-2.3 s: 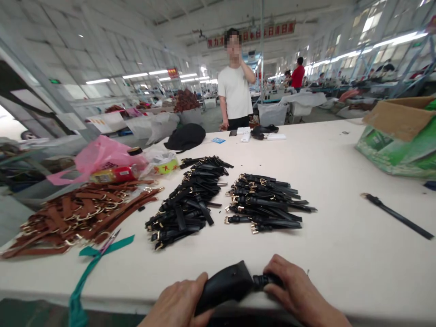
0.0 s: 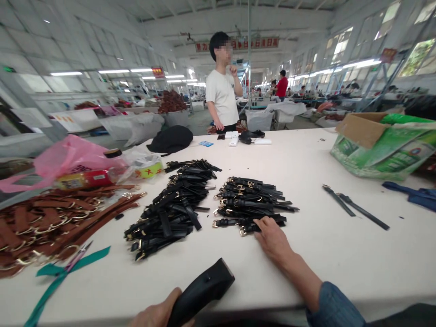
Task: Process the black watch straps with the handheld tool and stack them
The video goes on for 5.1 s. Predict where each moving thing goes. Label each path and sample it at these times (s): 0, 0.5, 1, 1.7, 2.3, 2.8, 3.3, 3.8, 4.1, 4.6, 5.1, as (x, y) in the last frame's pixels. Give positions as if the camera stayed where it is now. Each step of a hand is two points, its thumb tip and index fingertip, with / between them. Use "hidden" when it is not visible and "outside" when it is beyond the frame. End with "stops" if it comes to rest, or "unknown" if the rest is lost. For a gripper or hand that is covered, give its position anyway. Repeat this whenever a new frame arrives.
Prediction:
black handheld electric trimmer: hidden (198, 296) (213, 281) (214, 271) (213, 279) (213, 275) (210, 271) (216, 268) (215, 267) (209, 268) (217, 267)
black buckled watch strap: (262, 227) (260, 272) (264, 272) stops
right hand: (257, 232)/(253, 223) (248, 275)/(243, 270) (254, 277)/(246, 269) (254, 278)/(247, 270) (252, 274)/(251, 277) (253, 273)/(252, 279) (254, 275)/(252, 280) (254, 276)/(252, 280) (253, 275)/(250, 277) (248, 277)/(244, 269) (248, 277)/(243, 274)

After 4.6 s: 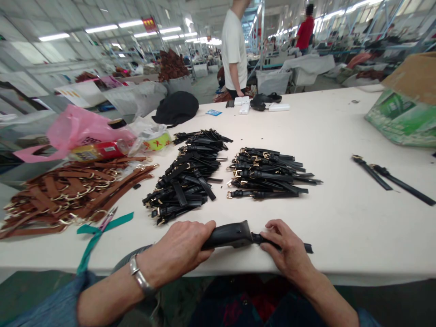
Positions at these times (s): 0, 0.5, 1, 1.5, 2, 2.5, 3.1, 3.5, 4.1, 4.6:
black handheld electric trimmer: (226, 235) (235, 235) (231, 250) (229, 248) (236, 251) (239, 248) (221, 244) (236, 244) (229, 248) (245, 252)
left hand: (212, 250)/(211, 240) (218, 248)/(218, 241) (204, 265)/(212, 257) (206, 262)/(212, 256) (210, 267)/(217, 258) (216, 262)/(221, 254) (202, 259)/(203, 255) (218, 257)/(218, 250) (210, 264)/(209, 259) (221, 271)/(226, 259)
right hand: (265, 244)/(260, 237) (265, 244)/(260, 241) (264, 251)/(259, 248) (265, 249)/(258, 246) (266, 248)/(258, 247) (267, 245)/(261, 248) (267, 245)/(260, 245) (267, 241)/(262, 244) (276, 247)/(269, 245) (281, 252)/(274, 246)

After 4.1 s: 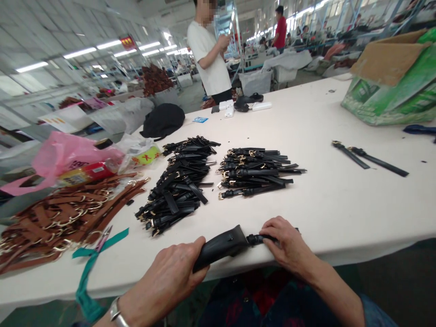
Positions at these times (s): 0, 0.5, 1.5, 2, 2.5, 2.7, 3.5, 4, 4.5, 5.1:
black handheld electric trimmer: (221, 247) (236, 248) (247, 236) (235, 243) (237, 243) (250, 237) (243, 235) (218, 237) (216, 250) (234, 247)
left hand: (203, 264)/(202, 260) (214, 269)/(218, 257) (229, 250)/(230, 242) (214, 253)/(220, 248) (214, 255)/(221, 249) (227, 248)/(231, 244) (224, 250)/(224, 244) (205, 253)/(201, 249) (200, 267)/(200, 261) (215, 263)/(217, 251)
right hand: (267, 239)/(260, 238) (272, 243)/(264, 238) (277, 241)/(271, 240) (276, 241)/(271, 242) (276, 241)/(271, 242) (276, 241)/(271, 240) (276, 241)/(271, 241) (269, 240)/(264, 236) (269, 242)/(266, 244) (268, 242)/(268, 245)

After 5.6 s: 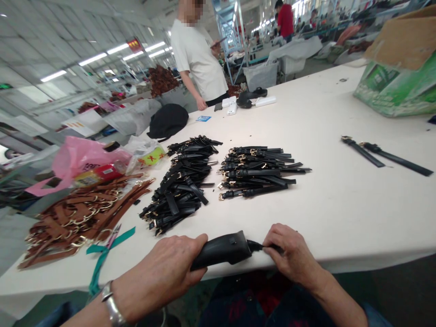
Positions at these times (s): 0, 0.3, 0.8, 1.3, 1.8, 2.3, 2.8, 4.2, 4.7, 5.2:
black handheld electric trimmer: (222, 251) (222, 249) (222, 238) (214, 260) (235, 257) (224, 263) (235, 258) (213, 245) (226, 243) (215, 248)
black buckled watch strap: (272, 245) (272, 247) (270, 247) (270, 251) (272, 249) (270, 249) (272, 250) (267, 251) (266, 249) (263, 234)
left hand: (202, 267)/(203, 255) (202, 265)/(205, 250) (206, 257)/(206, 250) (196, 280)/(198, 270) (214, 275)/(216, 265) (201, 283)/(206, 266) (213, 277)/(215, 264) (200, 266)/(197, 259) (212, 263)/(208, 256) (201, 270)/(199, 257)
right hand: (267, 247)/(268, 251) (268, 247)/(266, 252) (269, 248)/(265, 253) (272, 256)/(267, 262) (270, 253)/(267, 257) (270, 253)/(266, 255) (271, 254)/(268, 256) (271, 253)/(266, 254) (271, 252)/(266, 253) (261, 230)/(259, 234)

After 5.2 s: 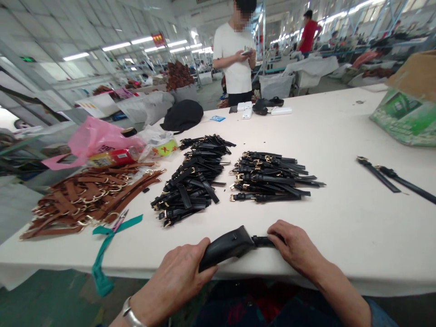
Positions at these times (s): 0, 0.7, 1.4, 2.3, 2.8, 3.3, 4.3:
black handheld electric trimmer: (226, 247) (226, 243) (225, 243) hidden hidden (208, 256) (223, 256)
black buckled watch strap: (275, 241) (276, 243) (278, 244) (360, 179) (366, 168) stops
black buckled watch strap: (266, 197) (266, 197) (266, 197) (266, 197) (261, 195) (271, 242) (277, 248)
right hand: (272, 236)/(269, 240) (269, 247)/(265, 241) (265, 248)/(262, 240) (348, 175)/(352, 171) (269, 204)/(264, 196) (261, 248)/(253, 238) (260, 250)/(250, 241)

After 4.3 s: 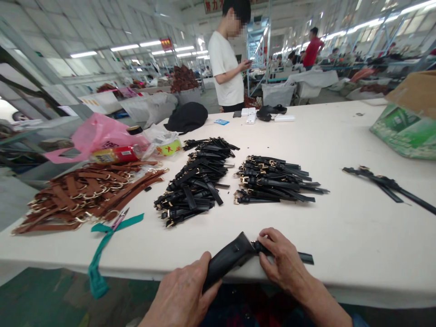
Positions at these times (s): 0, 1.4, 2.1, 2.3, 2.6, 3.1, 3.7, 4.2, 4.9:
black handheld electric trimmer: (228, 259) (218, 253) (223, 253) (224, 253) (225, 252) (220, 252) (229, 243) (226, 245) (229, 240)
left hand: (213, 280)/(211, 262) (207, 275)/(204, 268) (212, 274)/(208, 260) (214, 275)/(209, 257) (213, 275)/(208, 255) (208, 273)/(204, 255) (214, 260)/(213, 249) (208, 262)/(208, 252) (212, 250)/(214, 240)
right hand: (266, 254)/(255, 244) (264, 253)/(258, 250) (259, 252)/(254, 242) (259, 250)/(255, 246) (258, 248)/(257, 253) (255, 239)/(255, 244) (256, 236)/(256, 240) (260, 242)/(258, 243) (264, 244)/(257, 240)

